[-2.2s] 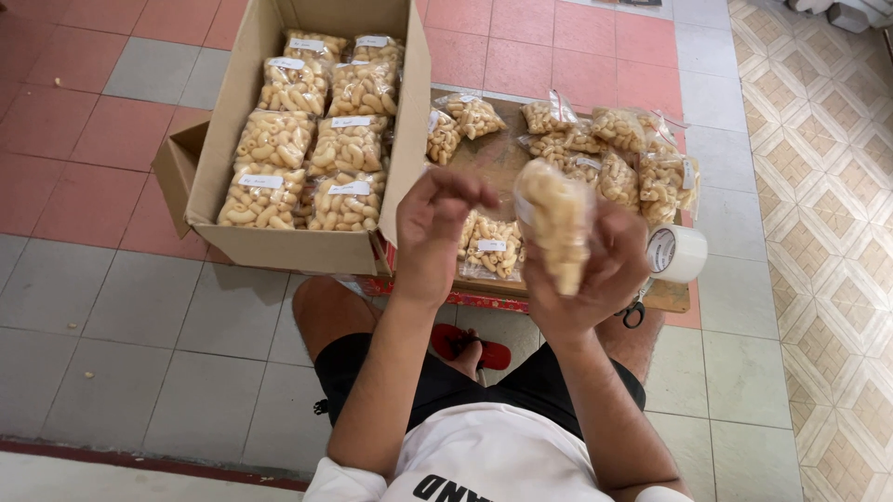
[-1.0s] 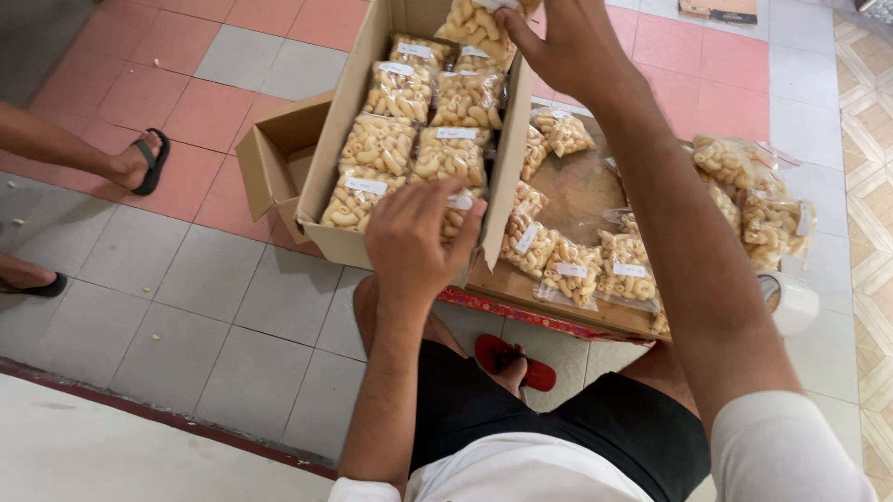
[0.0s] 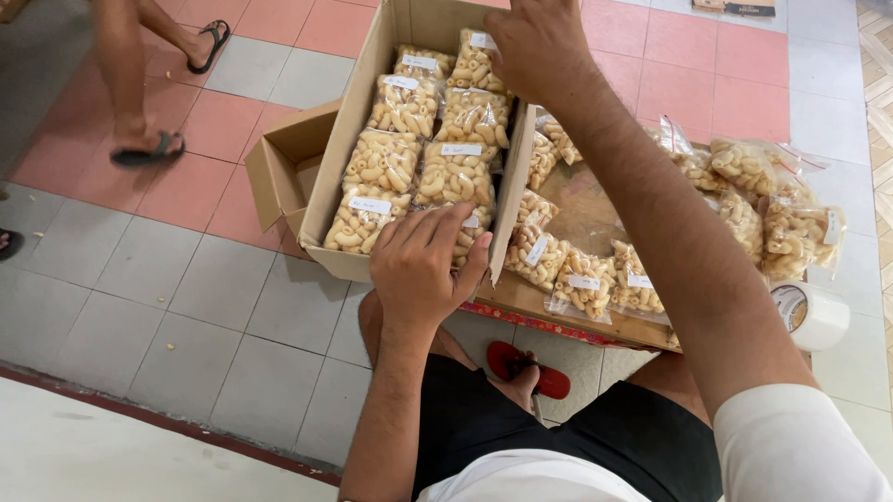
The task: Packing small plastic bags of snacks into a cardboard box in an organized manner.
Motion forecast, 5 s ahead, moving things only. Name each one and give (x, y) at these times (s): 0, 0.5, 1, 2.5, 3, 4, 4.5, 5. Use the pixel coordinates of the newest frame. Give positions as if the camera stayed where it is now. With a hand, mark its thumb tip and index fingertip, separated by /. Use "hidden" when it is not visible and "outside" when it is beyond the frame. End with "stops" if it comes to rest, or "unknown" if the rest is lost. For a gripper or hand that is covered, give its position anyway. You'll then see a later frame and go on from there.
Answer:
labeled clear snack bag: (477, 61) (477, 61) (499, 63) stops
labeled clear snack bag: (534, 212) (534, 212) (534, 212) (565, 182) (661, 196) (652, 256) (668, 250) (638, 257)
left hand: (484, 233)/(470, 206) (485, 231)/(473, 205) (482, 228)/(472, 205) (474, 226)/(458, 253) (519, 229)/(508, 230) (602, 233)/(602, 220) (613, 236)/(613, 224) (603, 229)/(605, 222)
right hand: (504, 47)/(498, 29) (473, 71)/(481, 32) (517, 77)/(498, 57) (554, 184)/(560, 166) (655, 228)/(662, 181) (662, 224)/(627, 221) (666, 217)/(669, 176) (648, 226)/(678, 181)

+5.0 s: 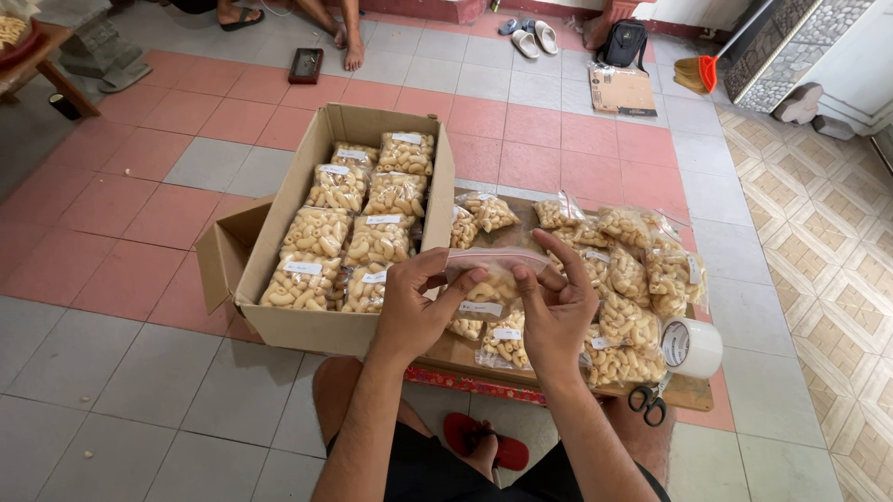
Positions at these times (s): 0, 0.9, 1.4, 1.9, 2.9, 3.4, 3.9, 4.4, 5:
labeled clear snack bag: (488, 284) (491, 280) (491, 282) (501, 272) (486, 272) (477, 287) (483, 279) (494, 280) (486, 296)
left hand: (482, 272)/(484, 267) (486, 274)/(485, 261) (480, 269)/(479, 263) (476, 266)/(476, 261) (456, 257)/(456, 259) (453, 255)/(452, 256) (469, 280)/(418, 221) (494, 309)/(490, 271) (496, 321)/(469, 289)
right hand: (518, 269)/(537, 234) (503, 269)/(495, 275) (517, 271)/(497, 275) (532, 260)/(511, 269) (475, 304)/(513, 252) (459, 311)/(500, 269) (490, 287)/(512, 245) (525, 273)/(522, 241) (513, 313)/(515, 259)

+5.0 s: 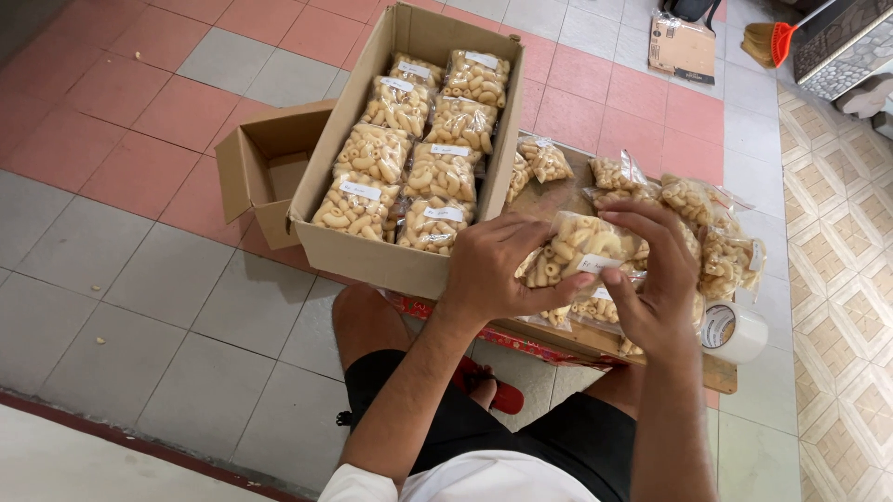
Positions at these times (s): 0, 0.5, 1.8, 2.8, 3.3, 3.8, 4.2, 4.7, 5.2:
labeled clear snack bag: (586, 251) (508, 269) (412, 59) (408, 60) (406, 60) (404, 64) (406, 63) (417, 64) (417, 64)
left hand: (585, 279)/(555, 240) (518, 296)/(481, 253) (421, 242)/(412, 246) (423, 243)/(413, 247) (423, 243)/(413, 247) (423, 242)/(415, 245) (421, 241)/(413, 244) (424, 246)/(411, 243) (415, 247)/(399, 250)
right hand: (606, 274)/(610, 215) (519, 299)/(532, 234) (411, 53)/(426, 23) unknown

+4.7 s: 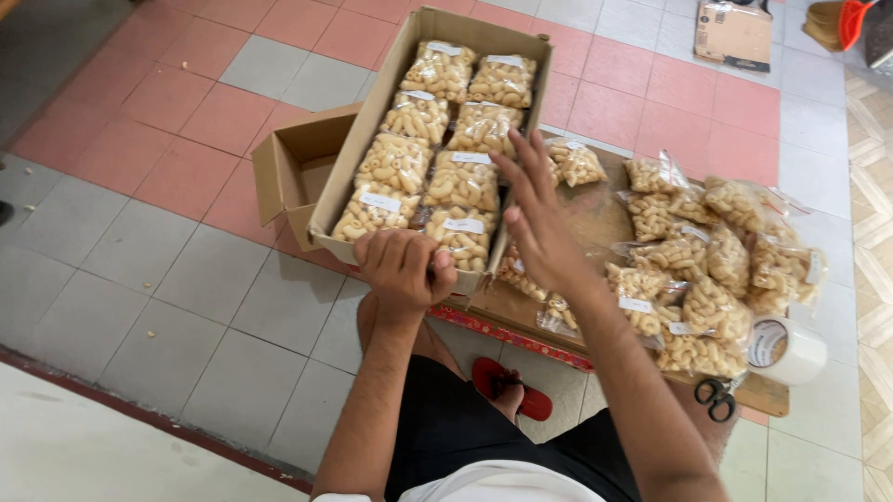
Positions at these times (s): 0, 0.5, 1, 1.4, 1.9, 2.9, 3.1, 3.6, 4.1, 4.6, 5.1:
labeled clear snack bag: (519, 272) (519, 272) (526, 262) (580, 256) (638, 303) (650, 299) (646, 298) (643, 322) (619, 318) (607, 293) (618, 316)
left hand: (445, 257)/(432, 253) (436, 258)/(421, 260) (434, 250)/(418, 255) (442, 245)/(427, 254) (642, 320)/(613, 273) (630, 299)/(631, 302) (621, 299)/(620, 308) (613, 304)/(609, 332) (588, 303)/(590, 330) (595, 267)/(586, 296) (602, 254)/(594, 281)
right hand: (505, 213)/(487, 154) (548, 285)/(546, 245) (517, 292)/(542, 234) (554, 281)/(612, 255) (616, 315)/(659, 278) (685, 311)/(665, 310) (682, 313)/(655, 316) (694, 321)/(680, 331) (661, 320)/(669, 340) (612, 346)/(610, 318) (597, 336)/(643, 302)

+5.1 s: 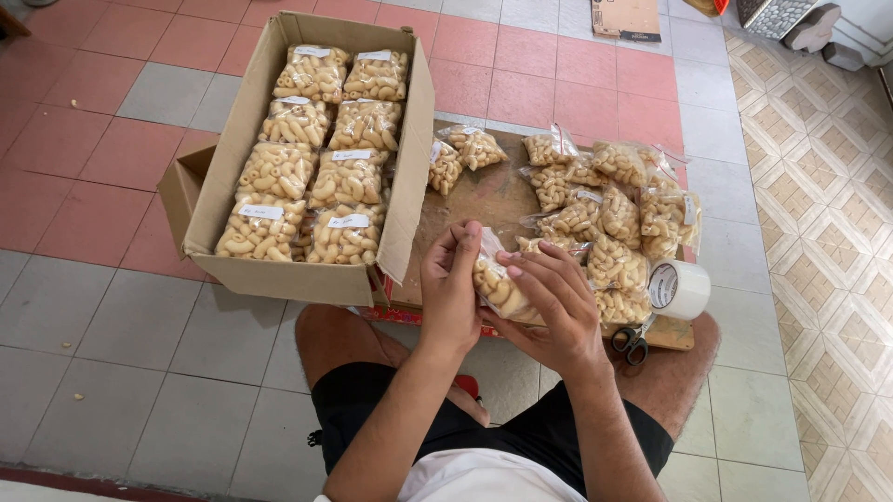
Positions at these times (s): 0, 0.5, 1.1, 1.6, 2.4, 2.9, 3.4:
labeled clear snack bag: (505, 283) (556, 270) (571, 274) (551, 267) (541, 270) (528, 279) (510, 278)
left hand: (477, 228)/(477, 255) (519, 277)/(476, 209) (568, 318)/(538, 246) (541, 307)/(520, 239) (511, 298)/(503, 248) (507, 293)/(516, 251) (489, 290)/(492, 256)
right hand: (483, 305)/(507, 265) (566, 297)/(609, 240) (605, 306)/(628, 242) (581, 301)/(606, 227) (533, 299)/(602, 232) (523, 296)/(540, 259) (513, 307)/(534, 251)

